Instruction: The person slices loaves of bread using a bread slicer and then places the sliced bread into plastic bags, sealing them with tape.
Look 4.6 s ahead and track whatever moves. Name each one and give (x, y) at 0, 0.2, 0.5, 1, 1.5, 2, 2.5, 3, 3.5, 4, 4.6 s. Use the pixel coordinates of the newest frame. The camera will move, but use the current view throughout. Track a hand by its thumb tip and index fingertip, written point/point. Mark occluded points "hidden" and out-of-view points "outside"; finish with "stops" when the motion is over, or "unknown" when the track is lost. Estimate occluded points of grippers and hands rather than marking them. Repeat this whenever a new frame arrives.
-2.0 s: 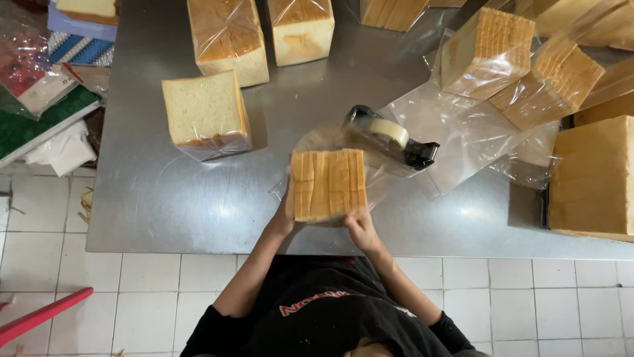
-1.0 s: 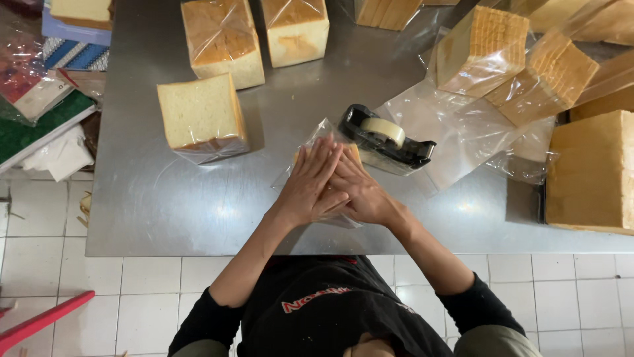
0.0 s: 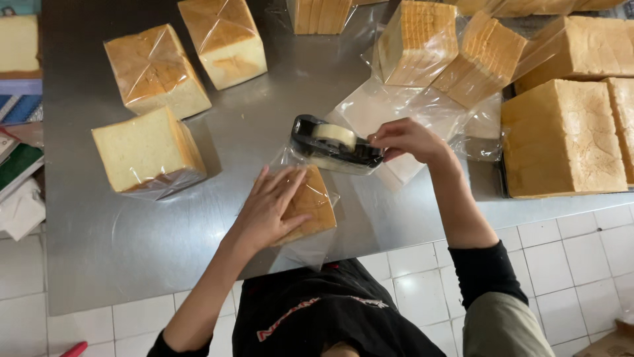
black tape dispenser: (337, 144) (339, 142) (336, 143) (336, 143) (336, 143) (334, 146) (338, 135) (338, 150) (338, 150) (338, 150) (278, 106)
bagged sliced loaf: (297, 205) (295, 202) (295, 193) (292, 206) (286, 217) (282, 224) (282, 220) (283, 223) (282, 220) (267, 193) (268, 192)
left hand: (314, 225)/(307, 176) (318, 230)/(309, 169) (332, 227)/(310, 161) (282, 189)/(258, 158) (285, 247)/(292, 200) (281, 244)/(288, 221) (275, 235)/(283, 219) (276, 236)/(283, 220) (209, 227)/(245, 206) (249, 175)/(255, 158) (276, 224)/(267, 192)
right hand: (377, 151)/(377, 150) (397, 162)/(398, 163) (369, 175)/(370, 151) (326, 188)/(322, 157) (319, 245)/(296, 226) (356, 145)/(364, 141) (400, 131)/(399, 131) (328, 205)/(314, 191) (318, 211)/(315, 190) (363, 173)/(374, 121) (314, 142)/(316, 136)

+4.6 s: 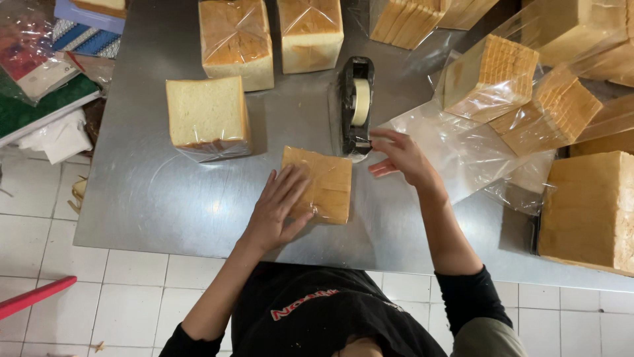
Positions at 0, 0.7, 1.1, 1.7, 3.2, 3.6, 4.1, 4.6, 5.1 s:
bagged sliced loaf: (316, 185) (314, 182) (316, 180) (233, 186) (200, 153) stops
bagged sliced loaf: (490, 78) (490, 78) (490, 78) (490, 78) (331, 195) (255, 102) (287, 97) (318, 163) (326, 171)
left hand: (317, 218)/(315, 186) (310, 201)/(311, 180) (303, 195)/(307, 180) (244, 235)/(202, 202) (308, 192)/(312, 178) (263, 200)/(256, 102) (258, 195)/(245, 108) (280, 207)/(270, 134) (281, 188)/(284, 158)
right hand: (370, 149)/(370, 144) (381, 169)/(380, 172) (314, 187)/(329, 161) (294, 229)/(297, 214) (352, 189)/(333, 190) (314, 223)/(284, 121) (300, 186)/(307, 179) (328, 234)/(340, 197) (322, 224)/(342, 185)

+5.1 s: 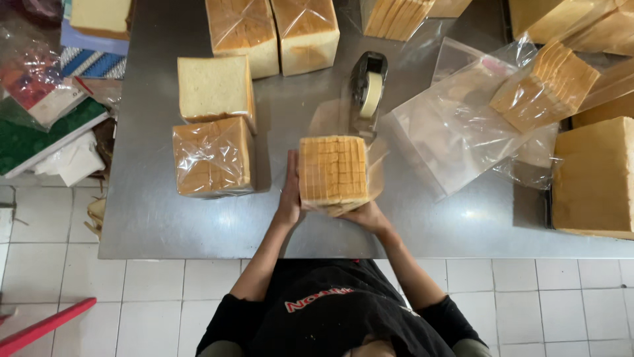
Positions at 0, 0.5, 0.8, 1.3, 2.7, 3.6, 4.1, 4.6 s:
black tape dispenser: (368, 95) (368, 95) (368, 95) (368, 95) (368, 95) (368, 95) (375, 101) (374, 112)
bagged sliced loaf: (334, 172) (327, 178) (317, 174) (323, 190) (342, 185) (337, 184) stops
left hand: (294, 188)/(294, 160) (304, 189)/(301, 166) (354, 208)/(350, 155) (371, 237)/(355, 186) (372, 210)/(355, 141) (337, 231)/(337, 179) (325, 208)/(330, 189) (325, 205)/(333, 187)
right hand: (336, 221)/(352, 181) (319, 207)/(312, 149) (316, 206)/(308, 172) (344, 168)/(347, 138) (378, 186)/(385, 131) (368, 221)/(351, 194) (394, 126)/(402, 126) (433, 139)/(431, 142)

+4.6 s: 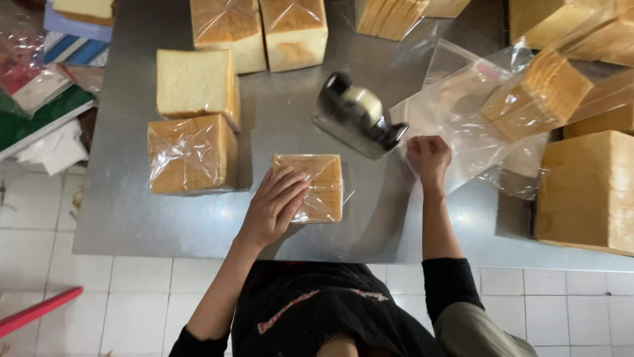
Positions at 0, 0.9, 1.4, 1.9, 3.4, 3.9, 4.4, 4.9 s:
black tape dispenser: (361, 115) (350, 130) (350, 125) (368, 118) (355, 128) stops
bagged sliced loaf: (308, 188) (297, 195) (311, 200) (314, 189) (248, 51) (246, 60) stops
bagged sliced loaf: (389, 18) (389, 18) (389, 18) (389, 18) outside (336, 212) (292, 181) (317, 189)
left hand: (302, 210)/(311, 192) (241, 183)/(262, 177) (327, 266)/(311, 192) (315, 210)/(315, 193) (268, 103)/(250, 80) (303, 251)/(293, 181) (284, 209)/(275, 187) (286, 209)/(284, 182)
right hand: (420, 145)/(418, 148) (321, 273)/(320, 255) (367, 143)/(374, 143) (424, 146)/(422, 148) outside (393, 252)/(394, 257) (325, 195)/(311, 179) (326, 215)/(329, 181)

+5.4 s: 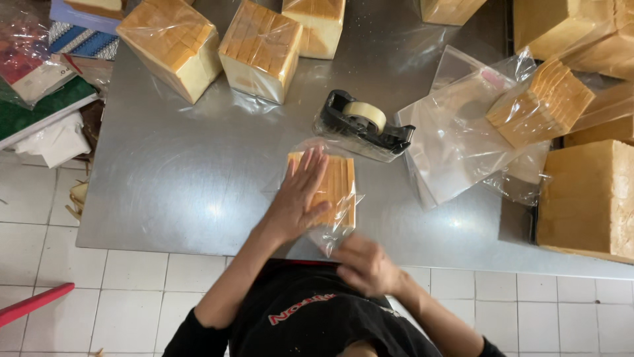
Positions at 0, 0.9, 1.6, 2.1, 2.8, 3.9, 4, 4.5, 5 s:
bagged sliced loaf: (323, 191) (327, 199) (328, 198) (330, 200) (323, 191) (313, 182) (317, 186) (321, 194) (323, 191)
left hand: (336, 214)/(332, 165) (346, 227)/(355, 173) (357, 220)/(341, 150) (322, 211)/(339, 182) (322, 211)/(327, 188) (274, 179)/(286, 158) (301, 175)/(304, 159) (328, 211)/(327, 187) (331, 212)/(329, 193)
right hand: (344, 267)/(333, 243) (417, 145)/(419, 148) (355, 198)/(353, 168) (358, 207)/(341, 189) (415, 136)/(415, 137) (337, 269)/(335, 246) (341, 255)/(351, 241) (395, 129)/(401, 126) (406, 148)/(406, 139)

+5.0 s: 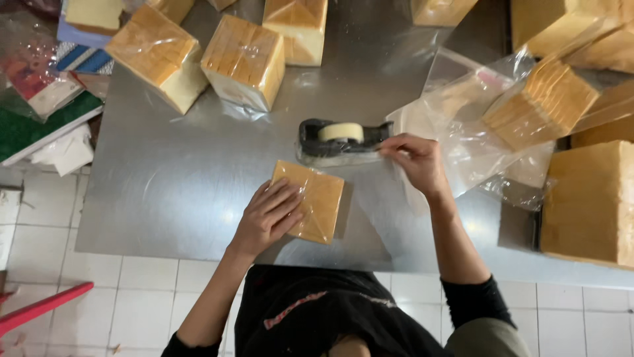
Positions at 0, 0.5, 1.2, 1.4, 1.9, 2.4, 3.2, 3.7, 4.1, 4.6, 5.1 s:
bagged sliced loaf: (307, 202) (313, 203) (376, 47) stops
bagged sliced loaf: (441, 12) (441, 12) (441, 12) (448, 9) (380, 227) (312, 208) (321, 196) (319, 219) (333, 191) (328, 184) (320, 193)
left hand: (305, 225)/(304, 206) (263, 190)/(282, 180) (361, 72)/(364, 35) (348, 80)/(355, 59) (328, 216)/(328, 201) (296, 231)/(298, 206) (313, 227)/(309, 178) (333, 265)/(318, 207) (285, 203)/(292, 176) (315, 260)/(323, 219) (281, 201)/(280, 189)
right hand: (381, 161)/(380, 151) (349, 181)/(342, 185) outside outside (406, 257)/(404, 250) (353, 243)/(351, 227) (299, 247)/(289, 207) (309, 171)/(304, 135) (345, 223)/(341, 192) (312, 222)/(318, 169) (308, 234)/(315, 170)

